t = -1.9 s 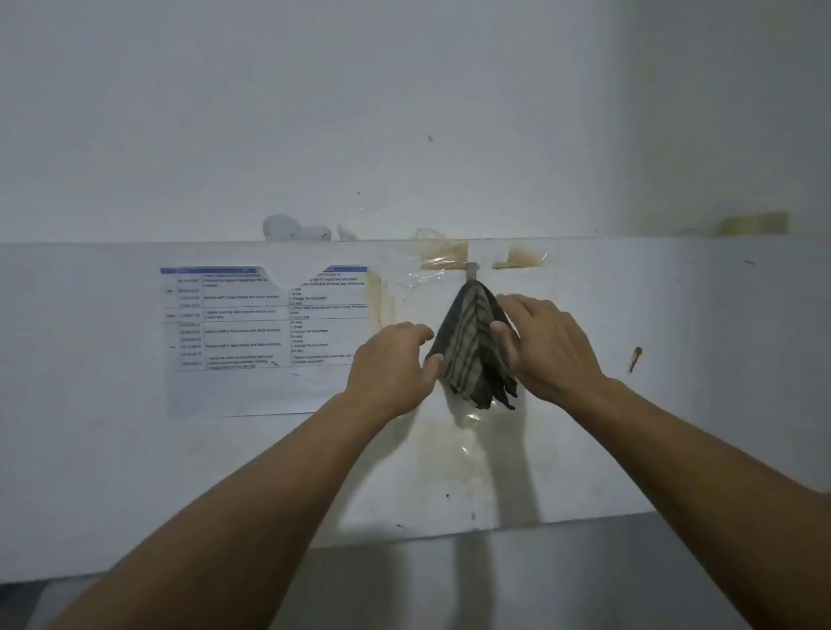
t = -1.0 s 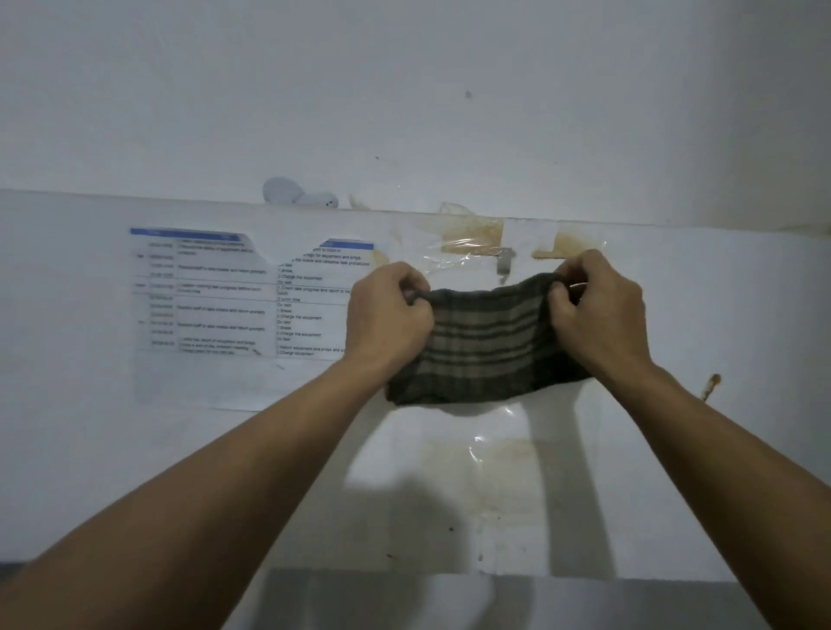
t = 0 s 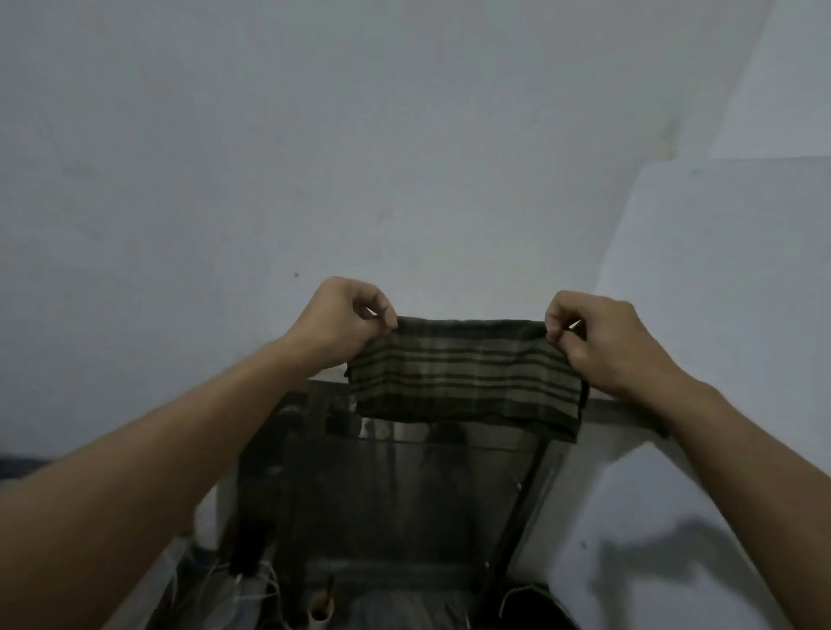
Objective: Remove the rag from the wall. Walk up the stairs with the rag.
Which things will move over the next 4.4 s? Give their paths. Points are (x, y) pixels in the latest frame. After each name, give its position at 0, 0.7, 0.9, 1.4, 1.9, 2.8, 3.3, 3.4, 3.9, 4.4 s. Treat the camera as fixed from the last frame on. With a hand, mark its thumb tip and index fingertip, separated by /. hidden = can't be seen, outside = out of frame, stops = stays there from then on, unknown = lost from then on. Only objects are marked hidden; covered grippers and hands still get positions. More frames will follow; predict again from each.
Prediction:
green plaid rag: (467, 373) outside outside outside hidden hidden hidden hidden hidden hidden
left hand: (387, 328)/(390, 332) outside outside outside unknown
right hand: (559, 339)/(551, 341) outside outside outside unknown

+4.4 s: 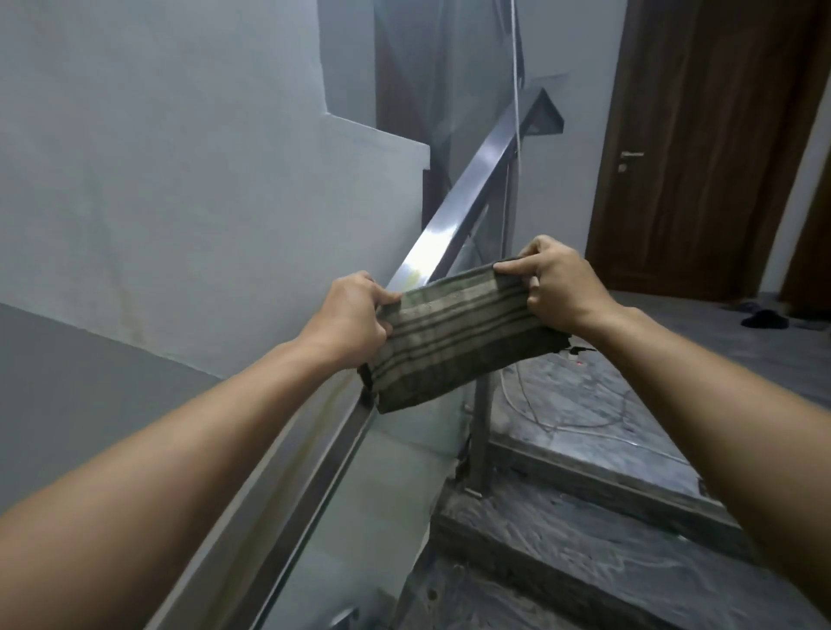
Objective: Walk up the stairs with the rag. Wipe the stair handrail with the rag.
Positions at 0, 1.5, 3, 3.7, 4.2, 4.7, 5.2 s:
green plaid rag: (461, 335) (430, 253) (243, 573) outside outside hidden hidden
left hand: (385, 317)/(395, 291) (444, 281)/(398, 246) outside/(169, 567) outside outside unknown
right hand: (519, 283)/(497, 264) (453, 251)/(427, 220) (276, 577)/(248, 493) outside outside unknown

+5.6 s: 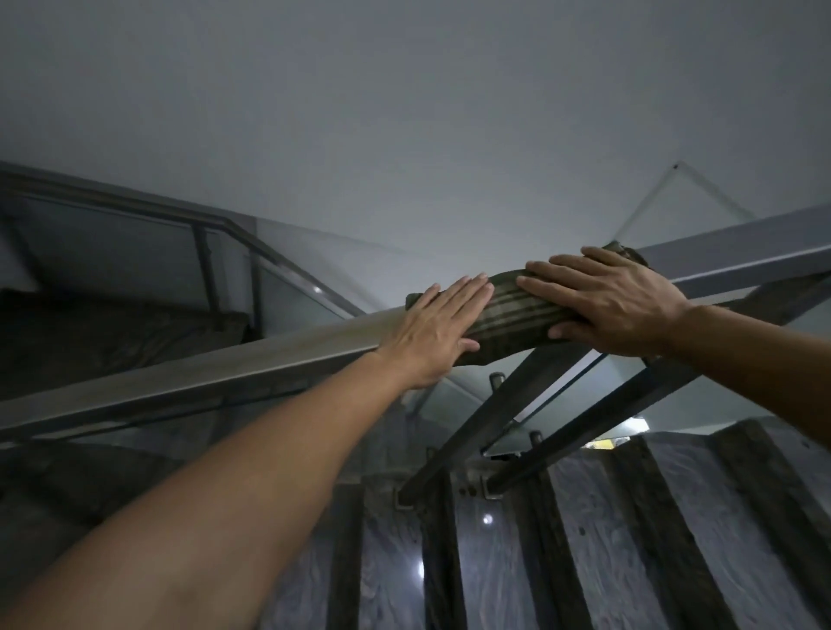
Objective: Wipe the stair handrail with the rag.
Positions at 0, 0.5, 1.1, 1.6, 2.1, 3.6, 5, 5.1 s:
green plaid rag: (519, 316) (392, 341) (277, 364) (186, 385) (76, 410) outside outside outside
left hand: (476, 341)/(486, 282) (346, 380)/(362, 313) (230, 399)/(242, 340) (140, 420)/(155, 363) (42, 439)/(50, 389) outside outside outside
right hand: (549, 327)/(524, 277) (407, 357)/(405, 309) (275, 384)/(278, 339) (180, 406)/(185, 359) (66, 432)/(76, 385) outside outside outside

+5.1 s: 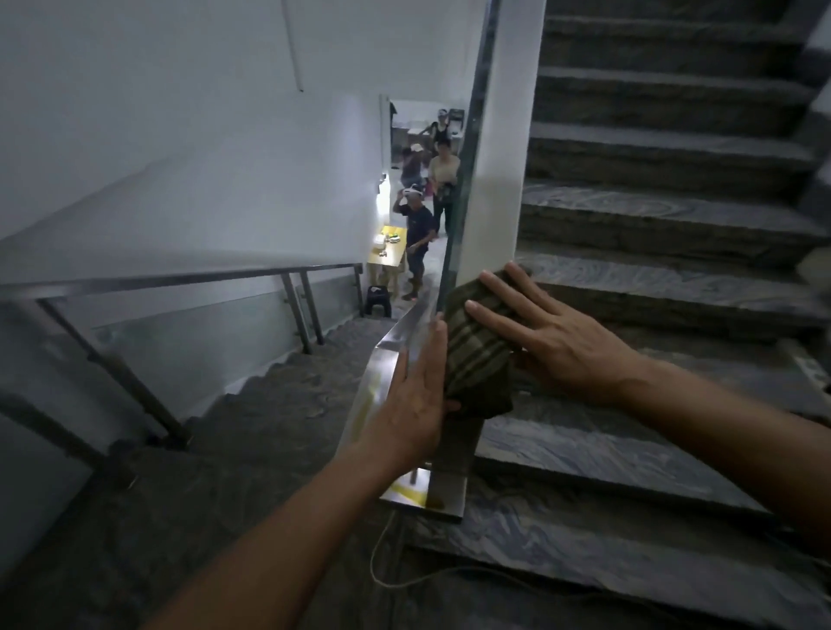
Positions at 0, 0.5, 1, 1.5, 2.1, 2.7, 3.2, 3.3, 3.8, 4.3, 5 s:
green plaid rag: (476, 348) (470, 368) (444, 418) (418, 481) (393, 473) (380, 467) (364, 457) (361, 452) (373, 423) (378, 392) (368, 375)
left hand: (462, 392)/(443, 317) (455, 410)/(439, 330) (404, 429)/(434, 387) (373, 483)/(418, 451) (348, 457)/(387, 438) (346, 454)/(377, 435) (367, 434)/(372, 407) (368, 423)/(375, 396) (379, 401)/(397, 376) (394, 371)/(407, 352) (365, 369)/(373, 378)
right hand: (507, 362)/(470, 300) (470, 410)/(479, 327) (468, 434)/(474, 390) (432, 522)/(444, 458) (410, 496)/(425, 474) (391, 498)/(414, 474) (348, 484)/(384, 470) (344, 482)/(375, 455) (325, 460)/(357, 445) (340, 414)/(371, 392) (350, 400)/(364, 378)

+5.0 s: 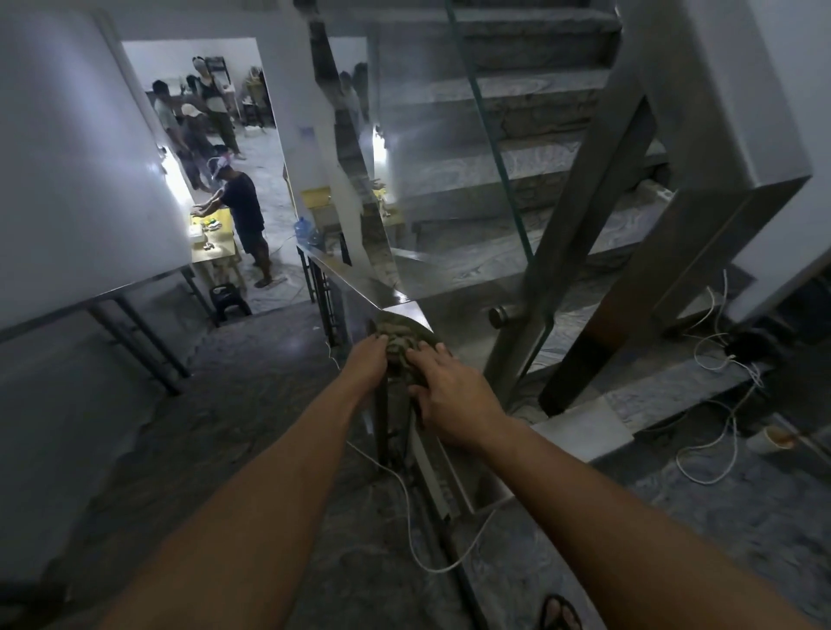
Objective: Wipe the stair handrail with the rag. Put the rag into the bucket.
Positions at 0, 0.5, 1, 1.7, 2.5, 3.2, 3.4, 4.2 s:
green plaid rag: (403, 344) (439, 433) (502, 552) outside outside outside outside outside
left hand: (387, 341)/(394, 349) (417, 422)/(414, 427) (494, 527)/(465, 551) (686, 600)/(667, 595) outside outside outside outside
right hand: (413, 385)/(408, 348) (461, 486)/(445, 451) (563, 600)/(529, 583) outside outside outside outside outside

